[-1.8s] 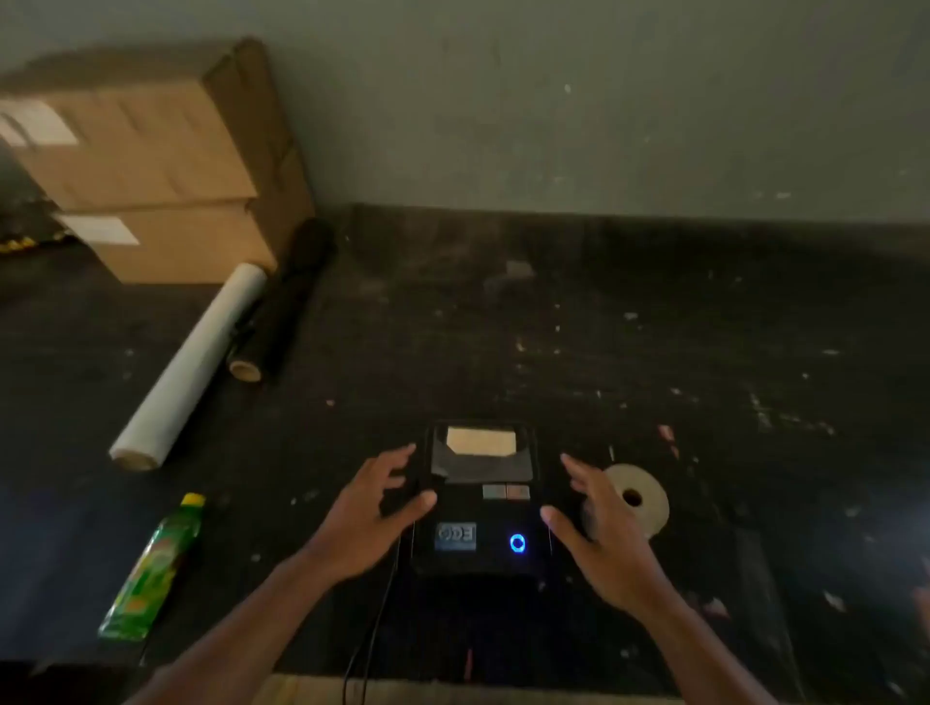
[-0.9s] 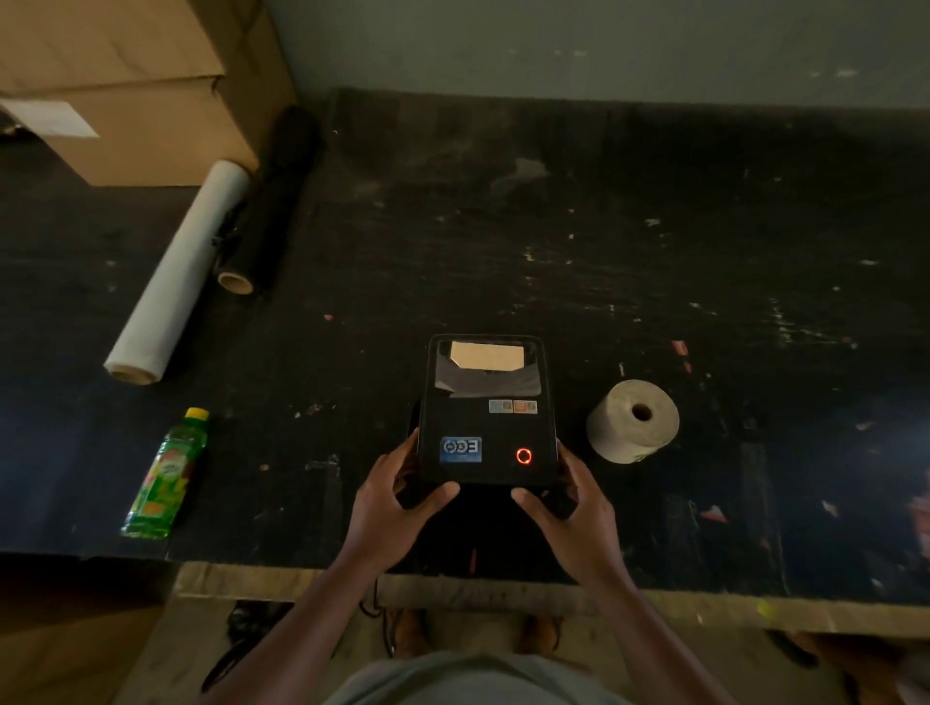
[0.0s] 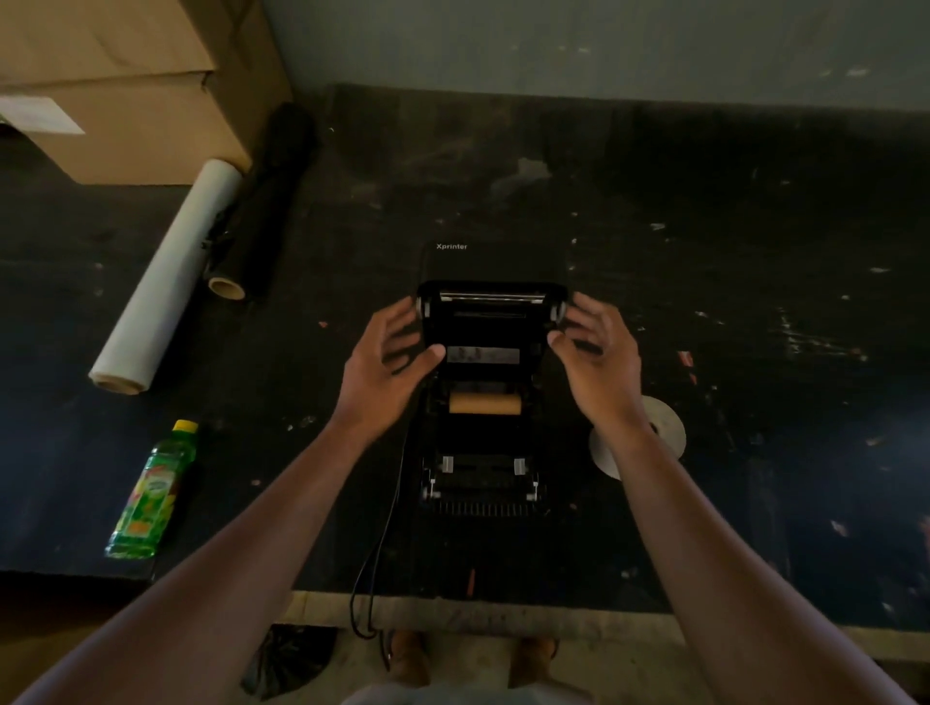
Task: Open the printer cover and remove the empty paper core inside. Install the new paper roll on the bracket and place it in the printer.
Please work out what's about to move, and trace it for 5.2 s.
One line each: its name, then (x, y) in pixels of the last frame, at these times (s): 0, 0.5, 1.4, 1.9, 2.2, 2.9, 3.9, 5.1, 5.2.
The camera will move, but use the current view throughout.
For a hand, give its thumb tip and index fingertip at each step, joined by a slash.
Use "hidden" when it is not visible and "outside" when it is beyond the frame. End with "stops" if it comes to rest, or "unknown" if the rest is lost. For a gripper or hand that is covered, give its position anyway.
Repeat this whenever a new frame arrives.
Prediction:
brown cardboard core: (484, 403) (484, 403) (526, 482) (606, 509) (646, 538) (672, 542) (646, 527) (637, 523) (635, 517)
white paper roll: (644, 436) (644, 436) (644, 436) (644, 436) (644, 436) (644, 436) (652, 433) (575, 427) (565, 426)
black roll spindle: (484, 403) (484, 403) (516, 479) (595, 501) (612, 499) (599, 508) (597, 524) stops
black spindle end disc: (526, 403) (526, 402) (615, 506) (662, 521) hidden hidden hidden hidden hidden
left hand: (441, 350)/(409, 300) (447, 421)/(442, 388) (486, 476)/(481, 462) (573, 489)/(563, 473) (589, 485)/(581, 469) (601, 510)/(585, 484) (673, 435)/(639, 432) (568, 409)/(557, 428) (548, 411)/(548, 433)
right hand: (551, 334)/(578, 294) (523, 422)/(525, 388) (603, 514)/(610, 507) (652, 503)/(660, 498) (663, 563)/(657, 540) (673, 563)/(686, 547) (660, 522)/(674, 505) (643, 533)/(650, 529) (644, 527)/(651, 519)

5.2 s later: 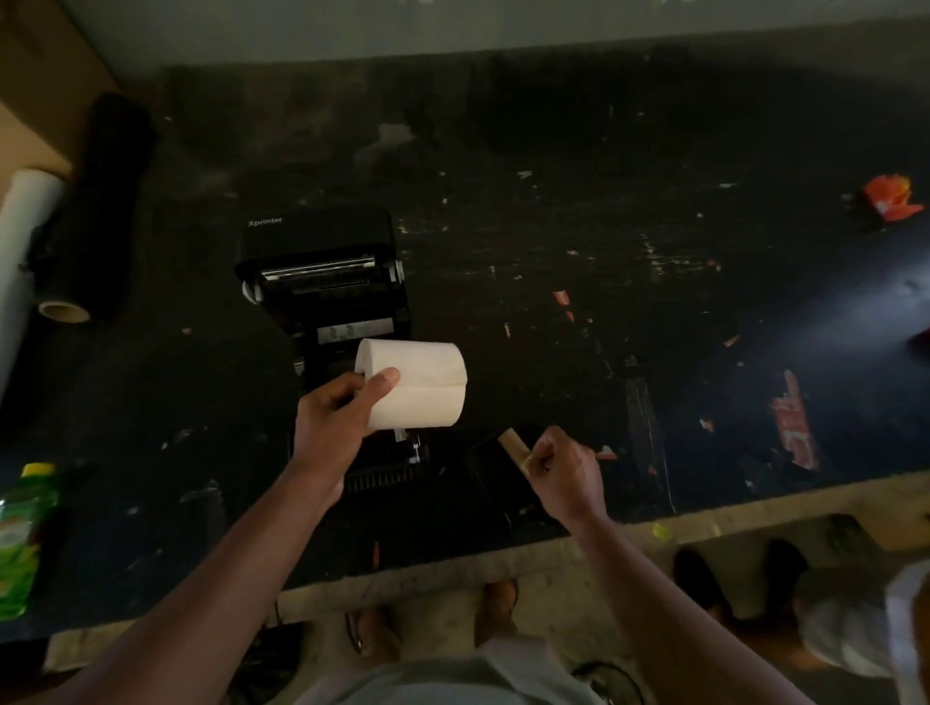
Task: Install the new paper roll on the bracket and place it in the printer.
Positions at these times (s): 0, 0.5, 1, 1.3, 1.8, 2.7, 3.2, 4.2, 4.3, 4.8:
white paper roll: (413, 384) (367, 412) (330, 411) (346, 405) (373, 397) (533, 367) (639, 374) (624, 393) (591, 390) (464, 397)
black roll spindle: (485, 470) (478, 468) (475, 376) (456, 378) (458, 385) (535, 367) (586, 357) (569, 376) (538, 377) hidden
black spindle end disc: hidden hidden hidden hidden hidden hidden (568, 451) (531, 379) (509, 390) (410, 405)
left hand: (392, 372)/(393, 394) (331, 408)/(342, 414) (277, 415)/(297, 401) (289, 400)/(311, 391) (332, 395)/(341, 395) (503, 345)/(484, 352) (557, 445)/(563, 421) (525, 380)/(536, 366) (503, 391)/(511, 375) (398, 412)/(402, 387)
right hand: (530, 464)/(532, 456) (469, 456)/(453, 427) (509, 354)/(506, 339) (504, 367)/(504, 347) (494, 374)/(485, 363) (566, 355)/(569, 367) (683, 373)/(677, 381) (665, 391)/(660, 398) (633, 383)/(626, 394) (491, 383)/(500, 385)

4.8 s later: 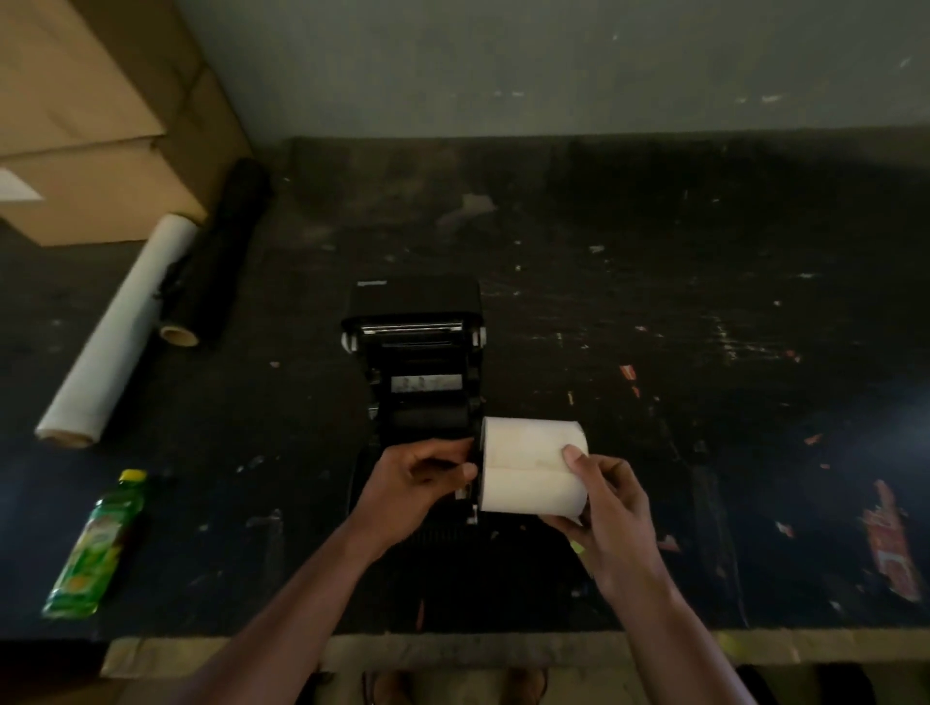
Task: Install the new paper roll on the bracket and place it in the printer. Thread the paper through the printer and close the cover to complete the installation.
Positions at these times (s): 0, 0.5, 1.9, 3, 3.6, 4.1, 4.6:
white paper roll: (533, 467) (424, 466) (420, 423) (417, 428) stops
left hand: (467, 473)/(473, 447) (390, 488)/(395, 462) (402, 449)/(382, 415) (399, 449)/(381, 427) (393, 458)/(391, 463) (390, 476)/(390, 475) (393, 477)/(387, 476)
right hand: (567, 459)/(570, 459) (452, 457)/(479, 444) (449, 436)/(470, 415) (445, 431)/(464, 416) (450, 456)/(455, 455) (456, 472)/(460, 472) (452, 480)/(453, 477)

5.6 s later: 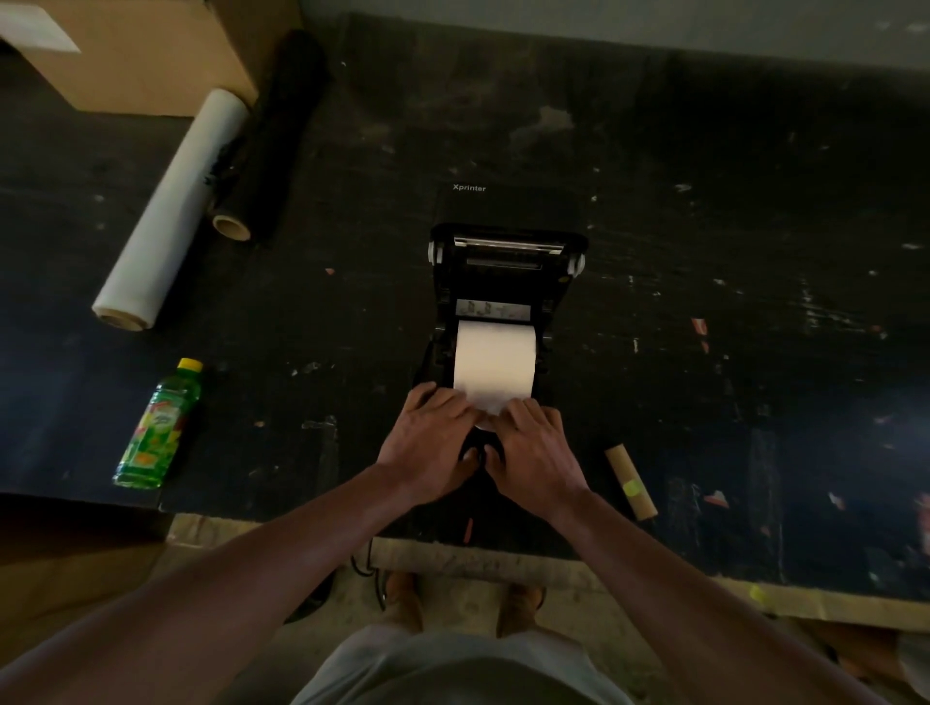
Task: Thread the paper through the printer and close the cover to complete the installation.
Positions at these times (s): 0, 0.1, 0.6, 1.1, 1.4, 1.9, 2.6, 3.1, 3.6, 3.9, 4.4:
black printer cover: (507, 243) (507, 243) (507, 243) (507, 243) (507, 243) (507, 243) (507, 265) (493, 374) (494, 382) stops
left hand: (481, 452)/(481, 417) (482, 451)/(480, 421) (461, 458)/(469, 451) (474, 458)/(481, 426) (459, 468)/(468, 462) (457, 500)/(467, 490) (437, 233)/(435, 226) (422, 432)/(416, 392) (421, 444)/(414, 407) stops
right hand: (485, 445)/(485, 420) (486, 447)/(487, 427) (504, 459)/(498, 457) (501, 456)/(498, 443) (502, 468)/(499, 462) (507, 514)/(493, 494) (588, 229)/(581, 273) (556, 445)/(573, 422) (554, 457)/(569, 432) stops

